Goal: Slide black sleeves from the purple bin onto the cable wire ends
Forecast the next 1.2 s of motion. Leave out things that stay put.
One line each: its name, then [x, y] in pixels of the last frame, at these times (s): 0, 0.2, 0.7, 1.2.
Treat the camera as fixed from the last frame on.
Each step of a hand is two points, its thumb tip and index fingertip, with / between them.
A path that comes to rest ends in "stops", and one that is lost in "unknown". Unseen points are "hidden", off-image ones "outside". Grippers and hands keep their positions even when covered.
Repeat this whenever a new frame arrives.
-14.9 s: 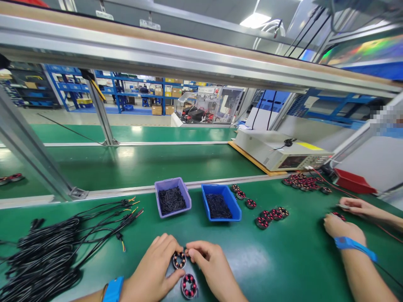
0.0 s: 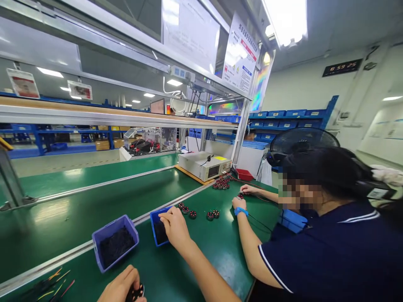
ring stator with copper windings: [135, 293] [142, 298] outside outside
left hand: [140, 291]/[138, 291] outside/[144, 293] outside/[144, 299] outside/[144, 299]
right hand: [164, 216]/[160, 216] [161, 249]/[156, 253] [154, 280]/[153, 285] [154, 280]/[151, 290]

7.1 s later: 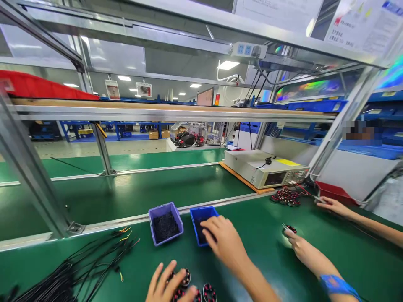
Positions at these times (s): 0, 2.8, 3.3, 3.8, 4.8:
ring stator with copper windings: hidden [167, 273] [167, 273] [167, 273] outside
left hand: [181, 287]/[195, 283] outside outside outside outside/[169, 301]

